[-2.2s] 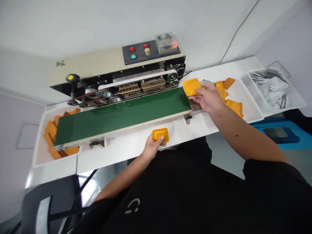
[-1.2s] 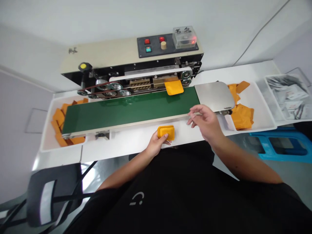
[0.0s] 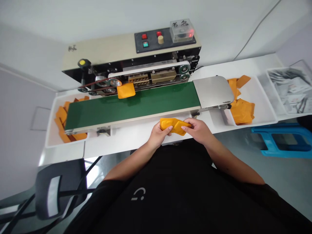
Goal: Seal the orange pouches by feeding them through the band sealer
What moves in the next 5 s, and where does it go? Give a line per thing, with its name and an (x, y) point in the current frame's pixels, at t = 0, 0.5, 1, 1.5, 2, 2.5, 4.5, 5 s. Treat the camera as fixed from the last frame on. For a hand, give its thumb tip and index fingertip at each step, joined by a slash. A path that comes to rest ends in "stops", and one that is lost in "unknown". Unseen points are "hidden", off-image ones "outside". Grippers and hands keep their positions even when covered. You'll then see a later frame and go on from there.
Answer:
orange pouch: (182, 127) (202, 84) (193, 76) (175, 81) (175, 81) (175, 81) hidden hidden
orange pouch: (167, 124) (161, 125) (158, 125) (158, 124) (168, 123) (175, 117) (90, 98) (90, 98)
bunch of orange pouches: (242, 110) (242, 110) (242, 110) (242, 110) (242, 110) (242, 110) (242, 109) (248, 105)
left hand: (173, 126)/(171, 123) (166, 127)/(163, 127) (164, 127)/(161, 127) (164, 127)/(162, 127) (173, 128)/(171, 125) (173, 131)/(172, 128) (161, 127)/(164, 126) (160, 127)/(163, 126)
right hand: (182, 127)/(182, 127) (206, 88)/(206, 86) (195, 80)/(197, 80) (197, 87)/(201, 84) (181, 123)/(180, 116) (181, 119)/(184, 120) (232, 113)/(235, 107) unknown

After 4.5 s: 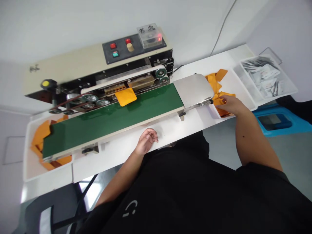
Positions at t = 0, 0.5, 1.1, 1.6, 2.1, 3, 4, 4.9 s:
bunch of orange pouches: (224, 102) (228, 98) (234, 90) (164, 122) (154, 130) (144, 140) (147, 136) (152, 136)
orange pouch: hidden hidden hidden hidden (177, 114) (180, 82) (146, 90) (146, 90)
left hand: (149, 135)/(153, 133) (149, 135)/(152, 132) (159, 136)/(160, 133) (164, 121)/(163, 113) (157, 129)/(156, 122) (146, 138)/(146, 133) (150, 134)/(150, 130) (162, 134)/(156, 127)

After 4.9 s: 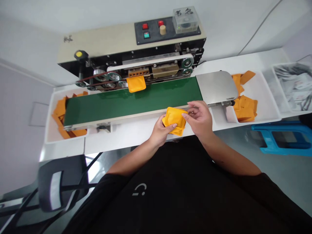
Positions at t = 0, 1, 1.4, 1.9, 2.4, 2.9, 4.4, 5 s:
bunch of orange pouches: (174, 122) (170, 122) (168, 124) (165, 124) (168, 123) (172, 124) (168, 124) (167, 124)
orange pouch: hidden (192, 106) (205, 75) (191, 72) (169, 78) stops
orange pouch: hidden hidden hidden hidden hidden (172, 118) (201, 72) (183, 75)
left hand: (178, 125)/(171, 117) (170, 121)/(168, 117) (167, 122)/(165, 119) (164, 123)/(162, 120) (168, 122)/(167, 118) (174, 125)/(170, 118) (169, 127)/(165, 121) (167, 126)/(163, 120)
right hand: (182, 114)/(186, 105) (194, 102)/(194, 104) (204, 78)/(207, 76) (190, 73)/(193, 73) (185, 107)/(186, 101) (174, 117)/(180, 117) (202, 76)/(203, 74) (197, 76)/(201, 75)

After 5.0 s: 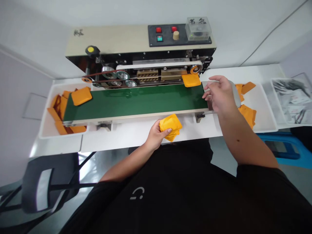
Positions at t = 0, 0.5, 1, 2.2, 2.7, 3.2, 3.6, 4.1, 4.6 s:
orange pouch: hidden (176, 121) (181, 117) (206, 80) (195, 80) (175, 82) stops
orange pouch: hidden hidden hidden hidden hidden (175, 120) (181, 121) (196, 114) (220, 93)
left hand: (172, 129)/(167, 123) (178, 127)/(173, 119) (179, 128)/(174, 119) (175, 127)/(170, 120) (174, 126)/(169, 120) (178, 126)/(174, 119) (180, 129)/(174, 121) (178, 129)/(173, 123) (176, 129)/(170, 123)
right hand: (205, 83)/(208, 81) (180, 124)/(181, 122) (186, 117)/(188, 120) (208, 80)/(214, 87) (202, 81)/(204, 83) (181, 122)/(181, 118) (185, 117)/(187, 119) (194, 118)/(198, 112) (220, 94)/(222, 97)

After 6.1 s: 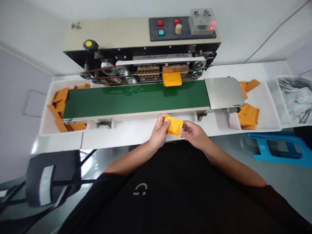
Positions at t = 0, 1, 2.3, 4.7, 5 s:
orange pouch: (174, 126) (178, 118) (200, 72) (110, 84) (110, 84)
bunch of orange pouches: (249, 116) (249, 116) (249, 116) (240, 121) (203, 130)
left hand: (170, 120)/(169, 118) (179, 126)/(174, 123) (170, 125)/(168, 126) (194, 130)/(192, 121) (195, 129)/(190, 123)
right hand: (178, 132)/(177, 127) (182, 123)/(182, 122) (206, 77)/(210, 76) (225, 122)/(231, 118) (193, 130)/(192, 126)

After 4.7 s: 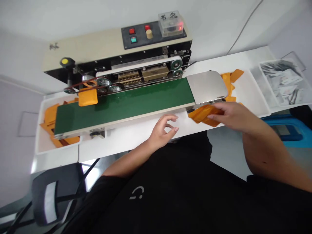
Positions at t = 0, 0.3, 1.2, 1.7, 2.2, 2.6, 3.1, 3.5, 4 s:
bunch of orange pouches: (207, 114) (176, 127) (155, 123) (152, 123) (149, 122) (150, 120) (153, 121) (152, 124) (152, 124)
orange pouch: hidden hidden (191, 111) (192, 74) (180, 75) (161, 80) stops
orange pouch: hidden hidden hidden hidden hidden hidden (169, 117) (173, 115) (175, 122)
left hand: (179, 128)/(176, 120) (179, 127)/(177, 122) (158, 124)/(156, 120) (156, 124)/(154, 121) (154, 124)/(153, 120) (156, 123)/(155, 119) (165, 124)/(162, 119) (161, 124)/(159, 121) (159, 123)/(158, 121)
right hand: (209, 116)/(213, 111) (179, 128)/(179, 124) (189, 116)/(190, 109) (191, 77)/(194, 77) (182, 78)/(185, 74) (176, 106)/(180, 102) (169, 117)/(173, 117) (175, 116)/(178, 110) (177, 114)/(180, 116)

